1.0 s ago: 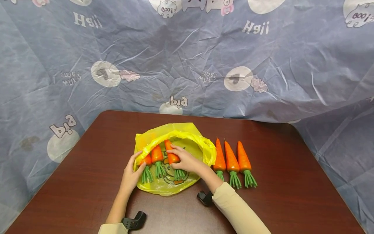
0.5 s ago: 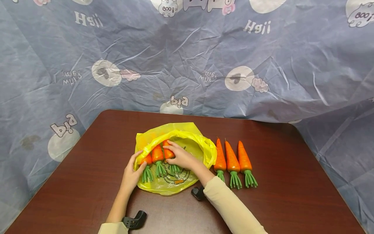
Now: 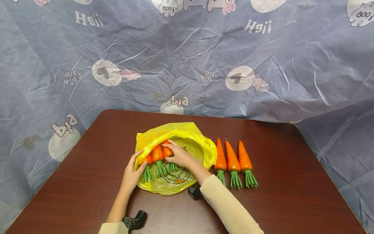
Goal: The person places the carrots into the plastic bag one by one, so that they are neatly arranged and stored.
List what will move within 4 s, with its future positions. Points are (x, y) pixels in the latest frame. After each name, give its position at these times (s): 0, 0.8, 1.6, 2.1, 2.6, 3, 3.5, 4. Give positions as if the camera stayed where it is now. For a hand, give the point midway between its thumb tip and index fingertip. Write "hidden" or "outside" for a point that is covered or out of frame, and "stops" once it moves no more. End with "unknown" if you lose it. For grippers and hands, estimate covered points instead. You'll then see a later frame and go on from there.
right hand: (167, 152) (169, 153) (177, 153) (186, 155) (197, 158) (213, 163) (235, 163) (245, 161)

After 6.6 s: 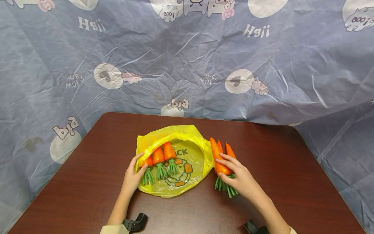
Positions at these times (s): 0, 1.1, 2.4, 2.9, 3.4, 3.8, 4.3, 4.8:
orange toy carrot: (220, 162) (189, 162) (179, 149) stops
right hand: (222, 167) (191, 166) (178, 148) (179, 148) (180, 148) (185, 151) (198, 158) (217, 161)

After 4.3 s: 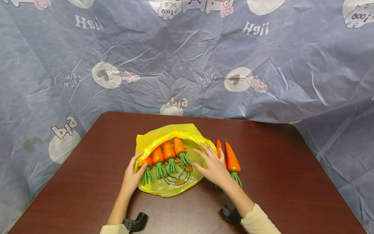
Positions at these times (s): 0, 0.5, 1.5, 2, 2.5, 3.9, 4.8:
orange toy carrot: (233, 162) (233, 162) (233, 163) (231, 162) (232, 161) (216, 161) (198, 159)
right hand: (197, 157) (217, 160) (236, 168) (236, 167) (237, 166) (222, 168) (203, 164)

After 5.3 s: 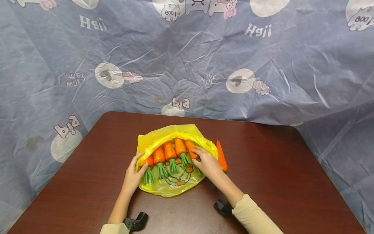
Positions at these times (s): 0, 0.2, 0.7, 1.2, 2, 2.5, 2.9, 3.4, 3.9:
right hand: (195, 155) (193, 152) (191, 147) (191, 148) (190, 147) (197, 146) (212, 151) (227, 158) (227, 165)

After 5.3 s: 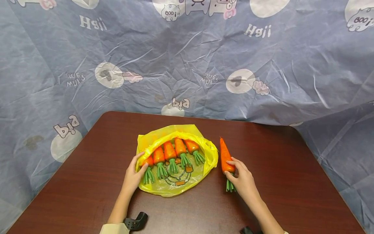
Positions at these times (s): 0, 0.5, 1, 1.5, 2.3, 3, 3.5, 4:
orange toy carrot: (227, 161) (221, 157) (206, 166) (198, 163) (190, 149) (188, 146) (188, 146) hidden
right hand: (230, 168) (226, 166) (211, 176) (202, 170) (192, 152) (191, 146) (188, 152) unknown

